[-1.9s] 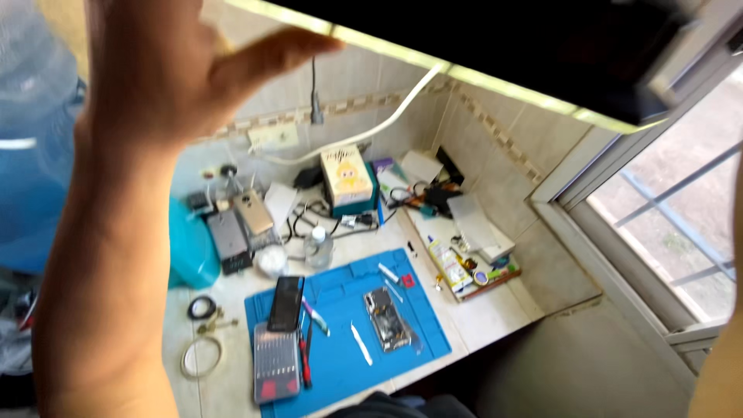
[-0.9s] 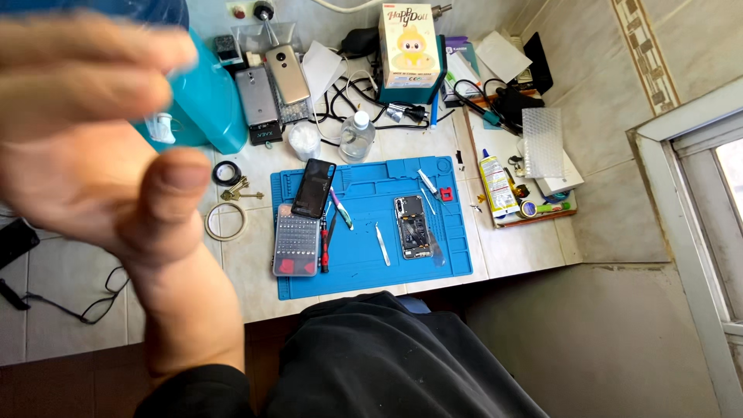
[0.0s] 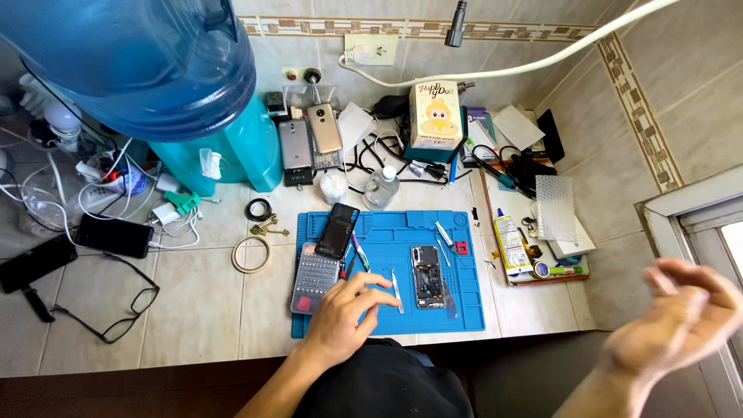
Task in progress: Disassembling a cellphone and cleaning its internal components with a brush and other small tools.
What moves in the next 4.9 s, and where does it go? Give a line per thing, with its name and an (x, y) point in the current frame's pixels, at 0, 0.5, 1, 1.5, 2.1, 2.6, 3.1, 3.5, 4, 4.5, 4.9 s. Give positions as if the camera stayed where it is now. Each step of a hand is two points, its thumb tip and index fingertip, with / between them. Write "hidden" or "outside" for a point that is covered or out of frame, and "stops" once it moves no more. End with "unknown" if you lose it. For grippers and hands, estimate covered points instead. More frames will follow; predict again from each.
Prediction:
left hand: (374, 304)/(395, 305) (379, 316)/(383, 302) (374, 344)/(369, 306) (352, 373)/(352, 376) (162, 315)/(198, 244) (164, 323)/(201, 259) (114, 256)/(162, 231) (157, 267)/(194, 247) (253, 274)/(279, 256) (257, 240)/(281, 224) (319, 273)/(325, 257)
right hand: (694, 289)/(697, 275) (512, 253)/(514, 253) (452, 323)/(456, 316) (467, 362)/(462, 359) (655, 278)/(626, 239) (632, 240)/(594, 225) (545, 275)/(510, 263) (536, 270)/(511, 267) (562, 239)/(546, 242) (546, 234)/(531, 234) (548, 255)/(533, 250)

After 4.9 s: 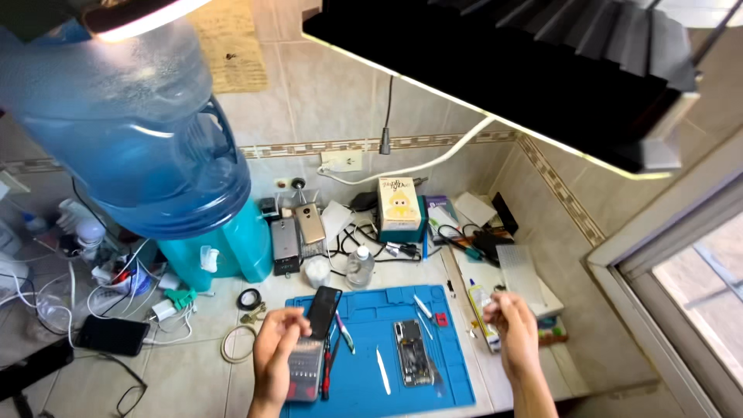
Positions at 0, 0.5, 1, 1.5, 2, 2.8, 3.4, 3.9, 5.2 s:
black phone back cover: (322, 312) (322, 312) (322, 312) (322, 312) (322, 312) (322, 312) (322, 312) (320, 300) (379, 349)
metal tweezers: (382, 370) (382, 370) (382, 370) (382, 370) (382, 370) (378, 356) (376, 366) (377, 358) hidden
left hand: (295, 328)/(302, 314) (260, 370)/(294, 352) (191, 383)/(212, 335) (382, 352)/(379, 326) (327, 409)/(336, 386) (353, 336)/(355, 321) (352, 372)/(356, 355) (331, 318)/(305, 288) (358, 363)/(349, 325)
right hand: (505, 301)/(492, 298) (523, 355)/(484, 346) (583, 326)/(535, 299) (348, 374)/(339, 359) (408, 370)/(403, 366) (381, 367)/(392, 362) (387, 365)/(387, 367) (385, 368)/(378, 364) (392, 337)/(395, 348)

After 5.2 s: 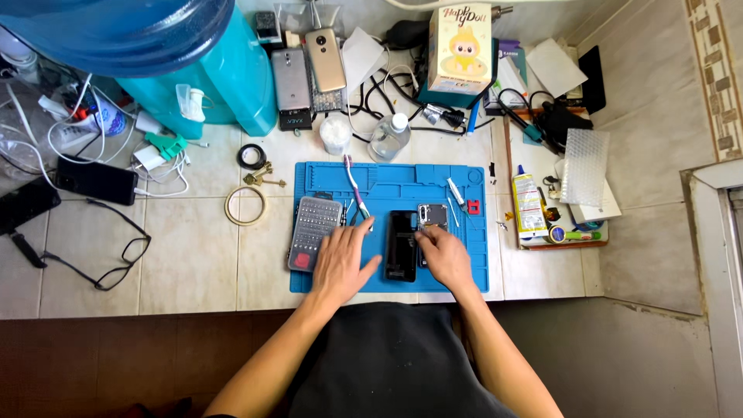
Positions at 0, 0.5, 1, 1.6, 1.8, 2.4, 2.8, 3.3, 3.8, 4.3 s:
black phone back cover: (402, 245) (386, 236) (380, 244) (383, 243) (379, 246) stops
metal tweezers: hidden hidden (444, 247) (419, 260) (415, 254) (401, 219) (402, 225) (402, 253) (400, 274) (395, 280)
left hand: (378, 259)/(373, 219) (367, 254)/(369, 232) (382, 276)/(378, 255) (386, 278)/(394, 224) (378, 283)/(396, 218) (376, 286)/(387, 214) (376, 285)/(386, 212) (376, 283)/(389, 214) (379, 284)/(391, 217) (365, 286)/(386, 223)
right hand: (418, 235)/(419, 245) (413, 233)/(414, 242) (431, 249)/(426, 248) (421, 264)/(424, 279) (420, 260)/(417, 258) (404, 215)/(409, 217) (403, 224)/(407, 226) (403, 250)/(406, 251) (400, 274)/(405, 274) (396, 278)/(403, 282)

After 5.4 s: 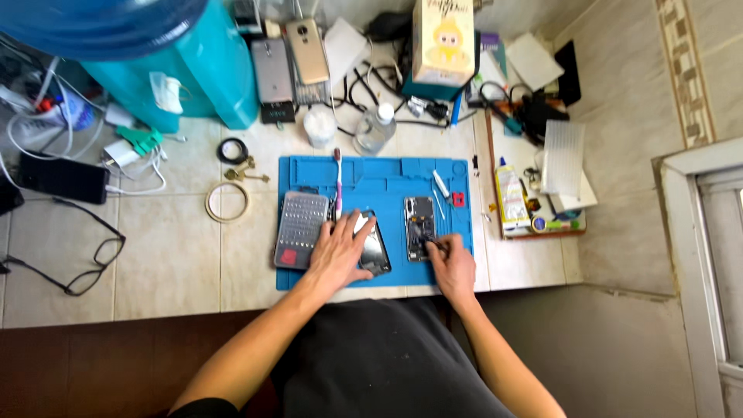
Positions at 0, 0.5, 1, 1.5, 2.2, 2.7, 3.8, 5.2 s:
metal tweezers: (438, 245) (463, 227) (461, 232) stops
pink and white toothbrush: hidden (339, 168) (399, 206) (409, 238) (390, 265) (381, 240) (377, 217) (385, 239)
left hand: (367, 280)/(373, 219) (343, 205)/(340, 172) (387, 223)/(381, 196) (369, 282)/(376, 247) (367, 265)/(375, 234) (367, 266)/(367, 237) (366, 266)/(367, 238) (366, 265)/(371, 229)
right hand: (428, 246)/(440, 246) (463, 232)/(475, 217) (393, 223)/(388, 217) (417, 247)/(412, 233) (395, 286)/(385, 262) (387, 257)/(378, 238) (384, 238)/(375, 218) (389, 261)/(381, 238)

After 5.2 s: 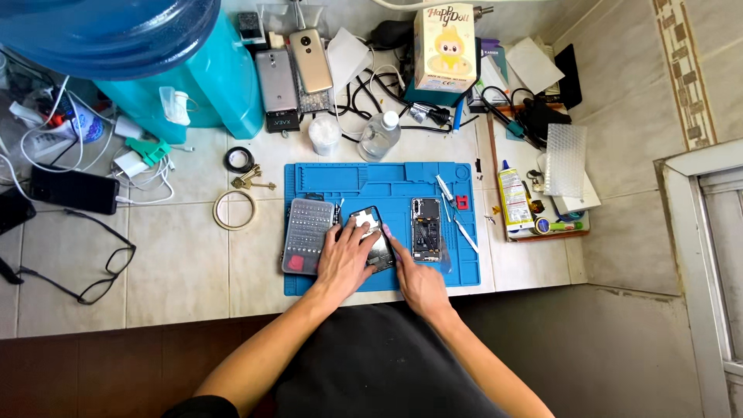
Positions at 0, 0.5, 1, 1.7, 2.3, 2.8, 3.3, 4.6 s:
pink and white toothbrush: (392, 243) (385, 223) (383, 222) (383, 215) (384, 218) (384, 222) (390, 238) (384, 224)
right hand: (397, 265)/(388, 242) (390, 241)/(381, 221) (389, 243)/(379, 218) (386, 235)/(378, 213) (387, 240)/(379, 217) (387, 245)/(377, 219) (395, 263)/(386, 240) (389, 245)/(379, 223)

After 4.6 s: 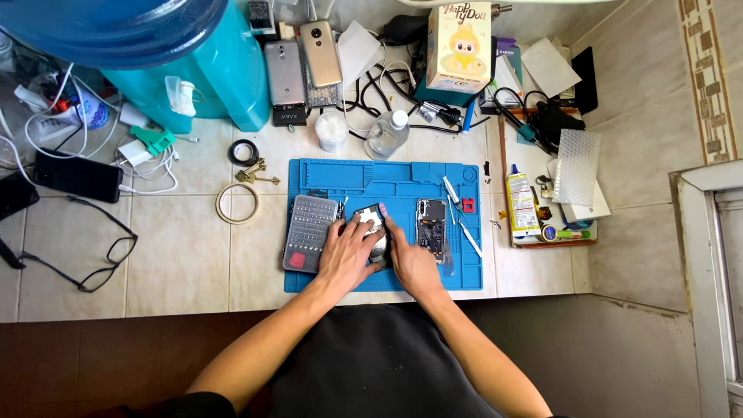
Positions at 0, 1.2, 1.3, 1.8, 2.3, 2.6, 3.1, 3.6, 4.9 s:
black phone back cover: (371, 236) (376, 236) (376, 236) (376, 236) (376, 237) (373, 234) (378, 236) (385, 253) (383, 239)
pink and white toothbrush: (389, 223) (405, 261) (407, 266) (407, 264) (400, 247) (393, 226) (438, 254) (442, 254) (412, 244)
left hand: (377, 267)/(383, 232) (378, 265)/(383, 231) (378, 265)/(384, 231) (378, 265)/(384, 230) (378, 267)/(383, 230) (378, 266)/(382, 229) (379, 263)/(382, 230) (381, 246)/(385, 236) (370, 245)/(366, 217)
right hand: (392, 244)/(383, 222) (415, 286)/(401, 261) (417, 293)/(404, 269) (414, 289)/(402, 267) (407, 270)/(396, 248) (395, 249)/(388, 224) (442, 270)/(434, 246) (439, 266)/(445, 242) (401, 257)/(403, 251)

